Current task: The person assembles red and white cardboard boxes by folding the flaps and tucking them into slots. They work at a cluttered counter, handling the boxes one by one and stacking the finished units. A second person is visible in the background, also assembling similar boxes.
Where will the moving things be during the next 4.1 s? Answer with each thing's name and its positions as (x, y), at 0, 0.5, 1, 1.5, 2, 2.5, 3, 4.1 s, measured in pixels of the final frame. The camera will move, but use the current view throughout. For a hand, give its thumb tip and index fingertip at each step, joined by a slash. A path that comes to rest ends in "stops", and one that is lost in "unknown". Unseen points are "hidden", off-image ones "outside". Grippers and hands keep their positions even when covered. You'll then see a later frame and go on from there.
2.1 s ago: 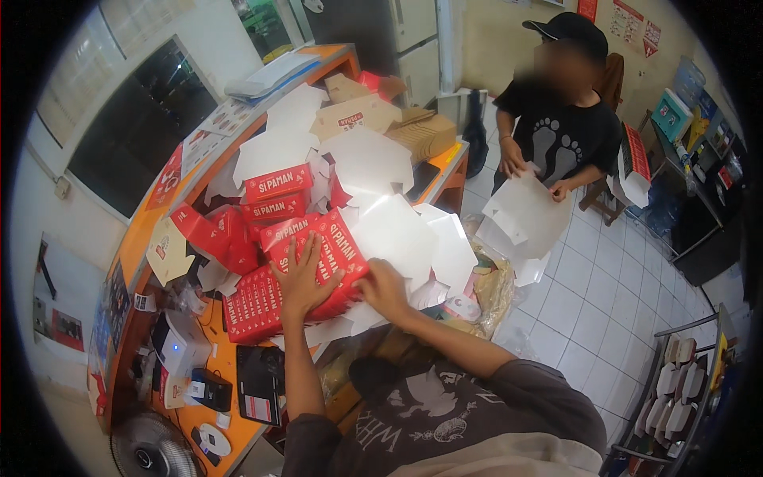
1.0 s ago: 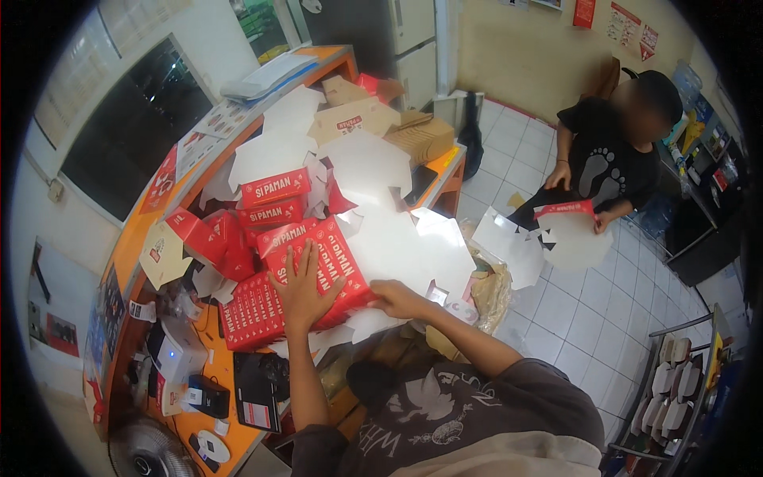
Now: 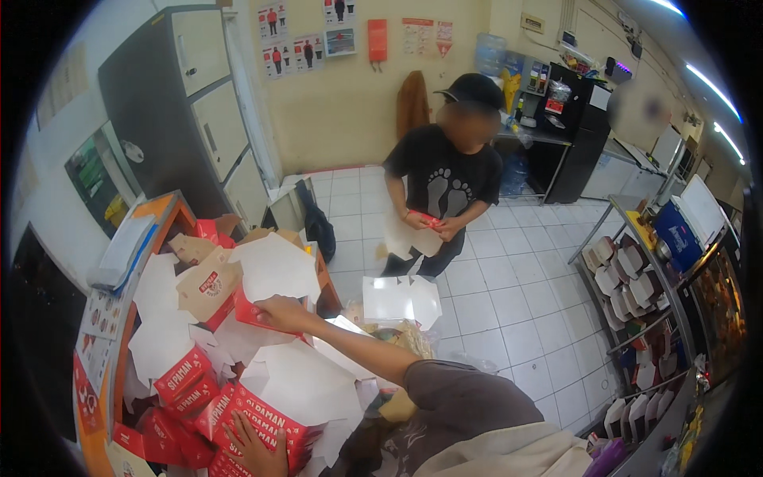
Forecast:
red and white cardboard box: (269, 284) (292, 367) (303, 369) (297, 392) (290, 389) (284, 387) (285, 393) hidden
left hand: (286, 433)/(239, 414) (281, 431)/(238, 415) (277, 431)/(236, 418) (285, 425)/(241, 410) (298, 425)/(251, 403) (301, 422)/(261, 400) (298, 421)/(256, 401) (299, 427)/(257, 407)
right hand: (260, 319)/(259, 311) (257, 381)/(254, 382) (318, 415)/(305, 406) (328, 418)/(321, 405) (316, 421)/(304, 403) (308, 412)/(301, 402) (317, 416)/(314, 411) (353, 349)/(340, 302)

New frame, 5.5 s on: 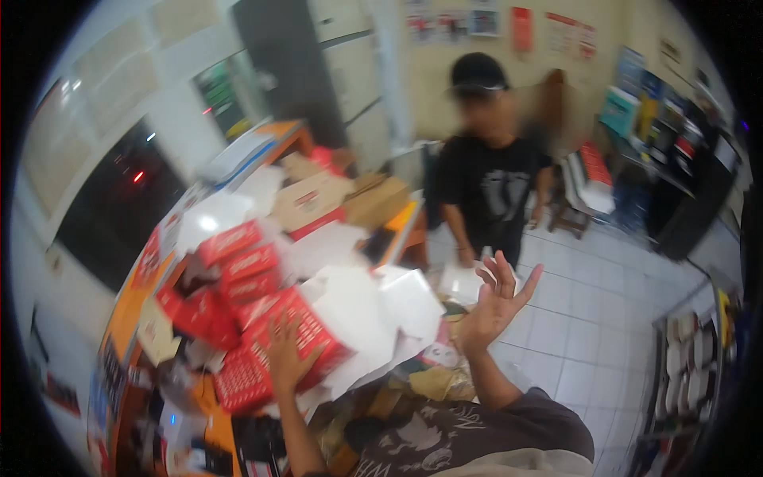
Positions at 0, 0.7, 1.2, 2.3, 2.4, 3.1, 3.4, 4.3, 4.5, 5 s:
right hand: (479, 284)/(509, 253) (438, 293)/(473, 210) (398, 398)/(374, 345) (619, 383)/(650, 360) (611, 370)/(649, 356) (397, 342)/(388, 336) (350, 298)/(348, 292) (278, 255)/(275, 239) (262, 244)/(259, 223) (266, 234)/(259, 224)

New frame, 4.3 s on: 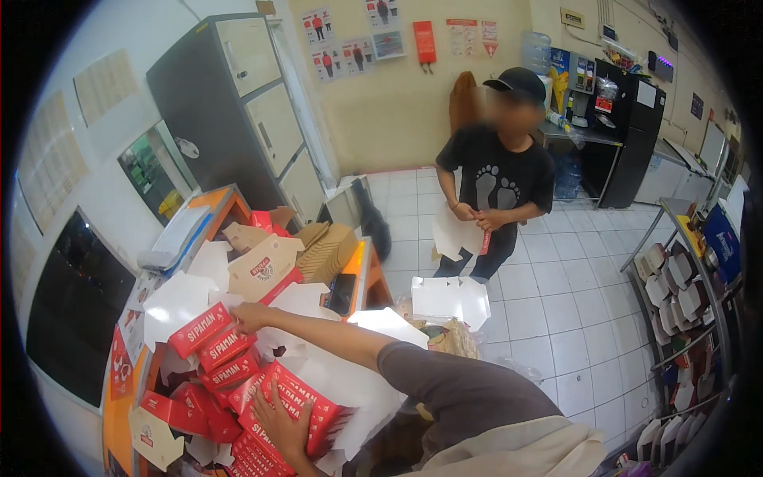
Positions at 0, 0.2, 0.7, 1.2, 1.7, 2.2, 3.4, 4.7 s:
red and white cardboard box: (190, 315) (186, 320) (185, 319) (165, 267) (343, 362) (331, 382) (318, 379) hidden
red and white cardboard box: (461, 234) (461, 234) (461, 234) (461, 234) (461, 234) (461, 234) (461, 234) (318, 297)
left hand: (312, 403)/(273, 381) (308, 405)/(269, 384) (310, 402)/(271, 382) (309, 407)/(268, 388) (320, 404)/(275, 378) (333, 408)/(285, 375) unknown
right hand: (244, 333)/(236, 318) (225, 327)/(215, 305) (226, 315)/(216, 307) (210, 313)/(199, 295) (370, 374)/(368, 370) (356, 401)/(353, 387) (358, 407)/(352, 401) (327, 346)/(328, 335)

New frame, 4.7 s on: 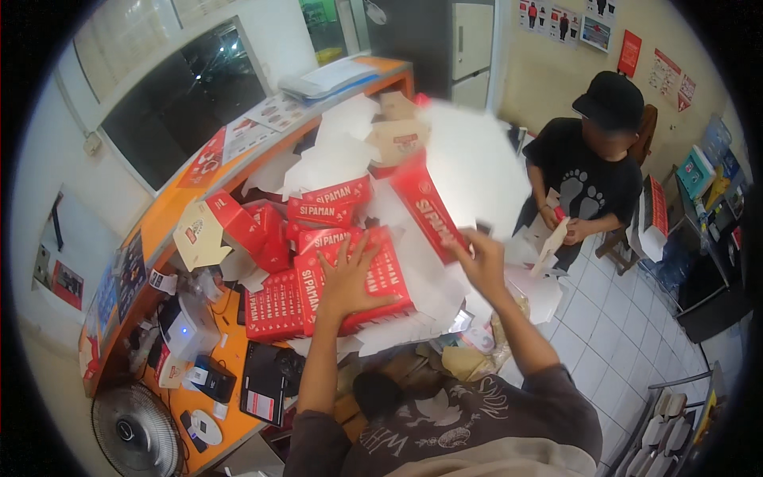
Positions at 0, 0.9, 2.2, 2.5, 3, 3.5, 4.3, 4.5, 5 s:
red and white cardboard box: (446, 197) (426, 263) (412, 263) (413, 263) (415, 259) stops
right hand: (440, 238)/(445, 231) (418, 302)/(417, 283) (413, 303)/(417, 298) (411, 299)/(415, 297) (414, 294)/(420, 293) (414, 300)/(414, 293) (411, 293)/(411, 286) (413, 291)/(414, 284) (421, 296)/(420, 289)

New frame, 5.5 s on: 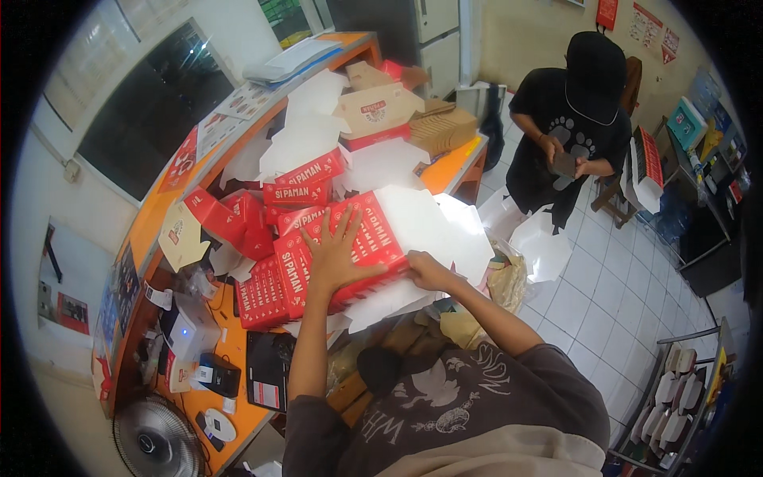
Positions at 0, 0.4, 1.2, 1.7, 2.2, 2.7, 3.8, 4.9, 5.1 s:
stack of nested red boxes: (341, 254) (338, 258) (335, 257) (334, 256) (339, 255) (335, 256) (323, 259) stops
red box with tan lid: (378, 116) (378, 116) (414, 102) (451, 212) (450, 248) (436, 214) (384, 224) (422, 219) (411, 234)
left hand: (384, 272)/(356, 214) (384, 277)/(357, 217) (381, 282)/(359, 219) (376, 278)/(354, 219) (386, 248)/(365, 201) (358, 249)/(323, 210) (278, 299)/(273, 295) (370, 271)/(347, 216) (372, 269)/(347, 215)
right hand: (402, 276)/(400, 268) (422, 186)/(401, 175) (468, 82)/(464, 76) (471, 198)/(468, 183) (441, 283)/(444, 244) (458, 256)/(456, 244) (391, 252)/(388, 244) (427, 264)/(428, 264) (426, 269)/(423, 270)

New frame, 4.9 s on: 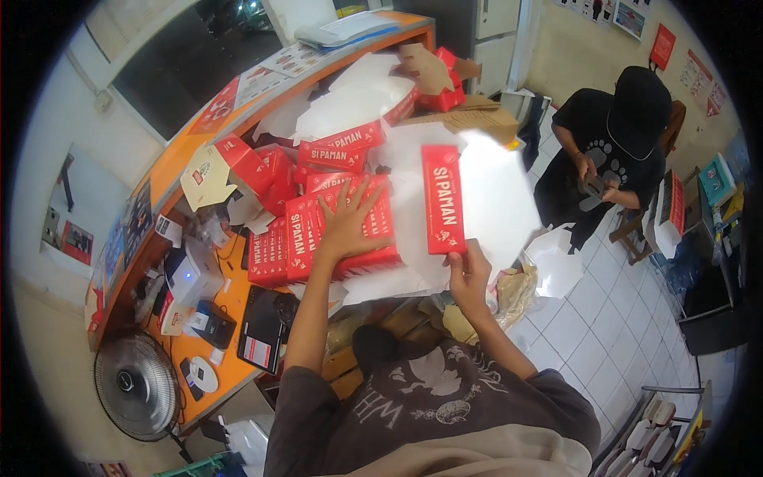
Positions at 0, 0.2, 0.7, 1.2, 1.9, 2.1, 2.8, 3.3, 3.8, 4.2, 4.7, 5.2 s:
red box with tan lid: (459, 200) (443, 214) (419, 215) (411, 212) (409, 213) (408, 212) hidden hidden hidden hidden hidden hidden
red box with tan lid: (221, 172) (221, 172) (221, 172) (221, 172) (221, 172) (221, 172) (221, 172) (219, 168) (227, 149) (285, 163) (291, 165) (291, 165)
smartphone: (593, 187) (593, 187) (593, 187) (593, 187) (593, 187) (593, 187) (593, 187) (593, 187) (593, 187) (495, 99) (500, 122) (481, 163)
left hand: (390, 246)/(379, 188) (392, 245)/(379, 187) (391, 258)/(381, 193) (393, 258)/(383, 195) (395, 254)/(380, 192) (395, 254)/(379, 192) (264, 179)/(249, 178) (248, 163)/(240, 162) (254, 210)/(244, 204) (261, 201)/(260, 187) (231, 254)/(230, 245) (258, 262)/(258, 254)
right hand: (449, 250)/(449, 251) (447, 255)/(443, 256) (410, 253)/(410, 242) (401, 255)/(403, 239) (406, 259)/(408, 256) (406, 260)/(411, 256) (451, 246)/(443, 240) (488, 235)/(492, 229) (500, 132)/(511, 130) (518, 112)/(501, 112) (509, 131)/(504, 129) (477, 192)/(472, 161)

